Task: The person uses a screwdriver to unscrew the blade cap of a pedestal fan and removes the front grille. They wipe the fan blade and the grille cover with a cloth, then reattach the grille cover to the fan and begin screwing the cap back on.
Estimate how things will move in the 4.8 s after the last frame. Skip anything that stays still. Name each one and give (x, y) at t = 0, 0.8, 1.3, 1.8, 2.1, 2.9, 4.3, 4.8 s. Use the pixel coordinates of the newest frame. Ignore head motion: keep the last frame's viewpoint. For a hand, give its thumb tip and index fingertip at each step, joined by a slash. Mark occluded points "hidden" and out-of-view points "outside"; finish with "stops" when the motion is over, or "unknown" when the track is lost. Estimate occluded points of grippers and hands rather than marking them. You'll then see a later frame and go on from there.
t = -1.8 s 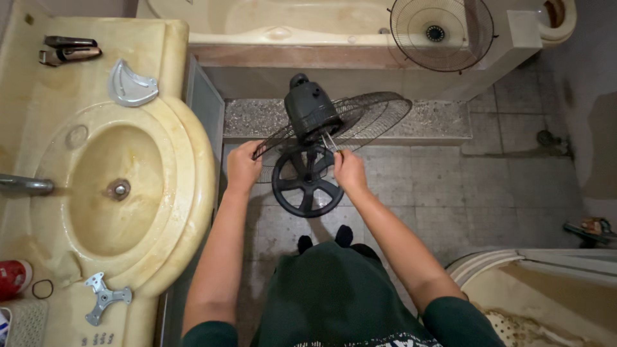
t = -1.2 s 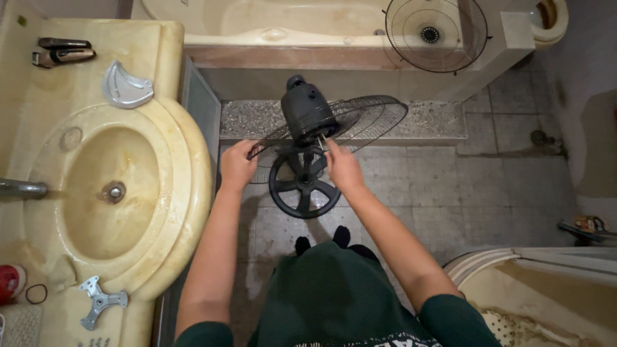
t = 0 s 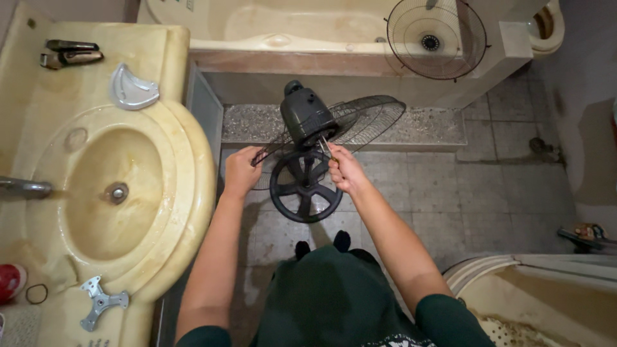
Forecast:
yellow-handled screwdriver: (330, 153) (329, 176) (336, 168) (336, 172) (337, 171) (333, 171) (335, 179) (241, 232)
black rear fan grille: (328, 133) (337, 134) (342, 142) (339, 143) (340, 143) (334, 147) (328, 135) (328, 135)
left hand: (262, 154)/(263, 148) (274, 156)/(275, 150) (273, 171)/(281, 152) (274, 168)/(276, 155) (278, 168)/(276, 156) (266, 173)/(270, 160) (268, 193)/(249, 174) (224, 265)/(206, 255)
right hand: (331, 149)/(329, 143) (329, 181)/(324, 167) (335, 174)/(334, 162) (335, 175)/(333, 163) (332, 171)/(332, 160) (328, 166)/(326, 161) (344, 187)/(336, 178) (254, 235)/(238, 230)

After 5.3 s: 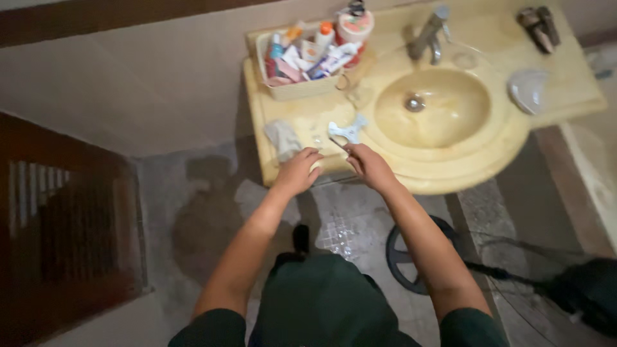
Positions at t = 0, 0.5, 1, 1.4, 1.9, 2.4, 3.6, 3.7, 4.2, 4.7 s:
yellow-handled screwdriver: (342, 147) (322, 138) (318, 138) (373, 156) (474, 265) outside (531, 346) (531, 345) (498, 327) (501, 322)
small metal screw: hidden hidden (325, 148) (363, 158) (464, 262) (501, 325) (517, 307) (519, 307) (506, 306) (512, 307)
left hand: (319, 171)/(320, 158) (305, 156)/(307, 148) (303, 154)/(306, 149) (357, 164)/(361, 152) (462, 266)/(467, 261) (501, 315)/(502, 314) (518, 300)/(519, 302) (520, 301)/(521, 304) (514, 302)/(512, 306) (522, 307)/(517, 299)
right hand: (348, 160)/(346, 147) (323, 143)/(324, 140) (320, 142)/(321, 141) (364, 161)/(366, 162) (462, 264)/(462, 267) outside outside/(536, 337) outside/(535, 335) (490, 334)/(500, 318) (489, 322)/(505, 315)

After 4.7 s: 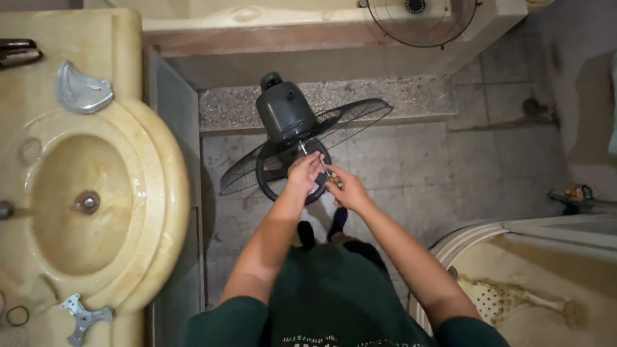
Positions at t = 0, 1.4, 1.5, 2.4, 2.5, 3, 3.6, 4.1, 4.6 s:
yellow-handled screwdriver: (329, 173) (327, 159) (327, 159) (325, 146) (328, 147) (327, 146) (325, 154) stops
black rear fan grille: (305, 141) (299, 144) (298, 144) (299, 141) (298, 141) (298, 142) (294, 143) stops
small metal screw: (319, 156) (316, 141) (315, 141) (313, 132) (312, 133) hidden hidden hidden hidden
left hand: (319, 148)/(314, 149) (304, 134)/(309, 131) (307, 133)/(310, 130) (309, 123)/(309, 125) (312, 126)/(307, 129) (310, 135)/(312, 126) (310, 129)/(307, 128) (303, 129)/(307, 128) (305, 128)/(300, 132)
right hand: (326, 185)/(324, 167) (323, 167)/(320, 147) (323, 167)/(320, 146) (326, 155)/(320, 138) (325, 154)/(320, 138) (326, 148)/(328, 147) (323, 149)/(320, 155) (321, 153)/(324, 157) (323, 146)/(319, 157)

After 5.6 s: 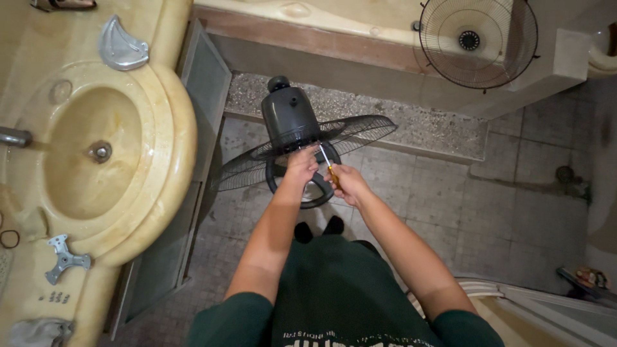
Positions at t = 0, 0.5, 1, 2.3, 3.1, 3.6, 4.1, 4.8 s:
left hand: (320, 139)/(315, 141) (315, 140)/(320, 138) (311, 141)/(317, 141) (309, 142)/(312, 150) (310, 147)/(313, 155) stops

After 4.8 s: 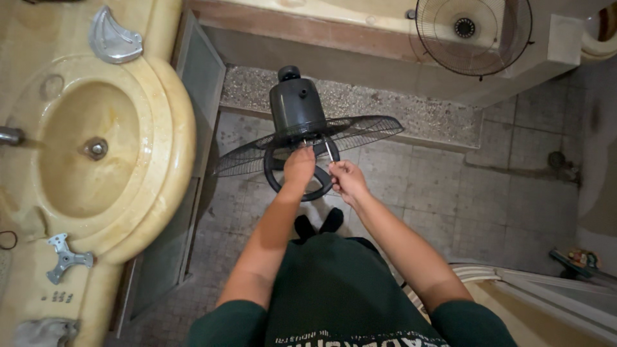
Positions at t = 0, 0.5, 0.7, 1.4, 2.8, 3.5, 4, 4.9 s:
right hand: (328, 159)/(329, 162) (328, 154)/(329, 159) (330, 160)/(331, 158) (329, 154)/(330, 159) (326, 159)/(332, 161) (330, 156)/(334, 158) (331, 153)/(324, 160) (329, 151)/(324, 145)

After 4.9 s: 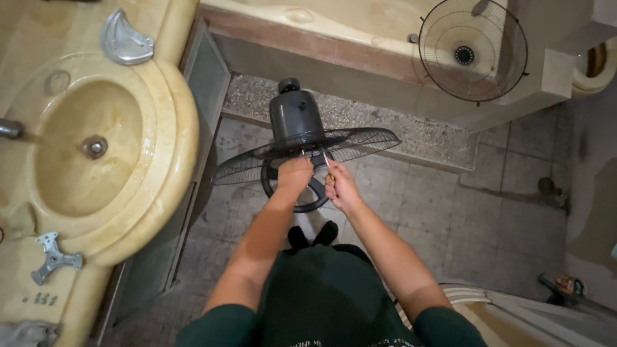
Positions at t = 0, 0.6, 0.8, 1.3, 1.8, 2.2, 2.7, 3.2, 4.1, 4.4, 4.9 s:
yellow-handled screwdriver: (329, 169) (330, 161) (331, 161) (352, 168) (288, 190) (161, 233) (83, 270) (95, 264) (140, 232) (228, 217) (327, 212)
black rear fan grille: (305, 152) (306, 149) (309, 148) (332, 128) stops
small metal screw: hidden hidden hidden hidden hidden hidden hidden (104, 262) (120, 250) (202, 234) (312, 211)
left hand: (312, 165)/(307, 167) (312, 156)/(305, 161) (313, 154)/(308, 158) (315, 183)/(312, 182) (276, 223)/(271, 222) (153, 258)/(145, 262) (53, 308)/(48, 313) (63, 312)/(60, 315) (114, 267)/(103, 262) (192, 247)/(186, 243) (307, 216)/(307, 208)
right hand: (329, 164)/(325, 158) (325, 156)/(321, 145) (327, 154)/(325, 142) (345, 171)/(348, 155) (290, 199)/(286, 187) (173, 238)/(164, 233) (88, 273)/(84, 267) (98, 261)/(98, 260) (132, 247)/(138, 242) (213, 227)/(216, 226) (315, 218)/(315, 213)

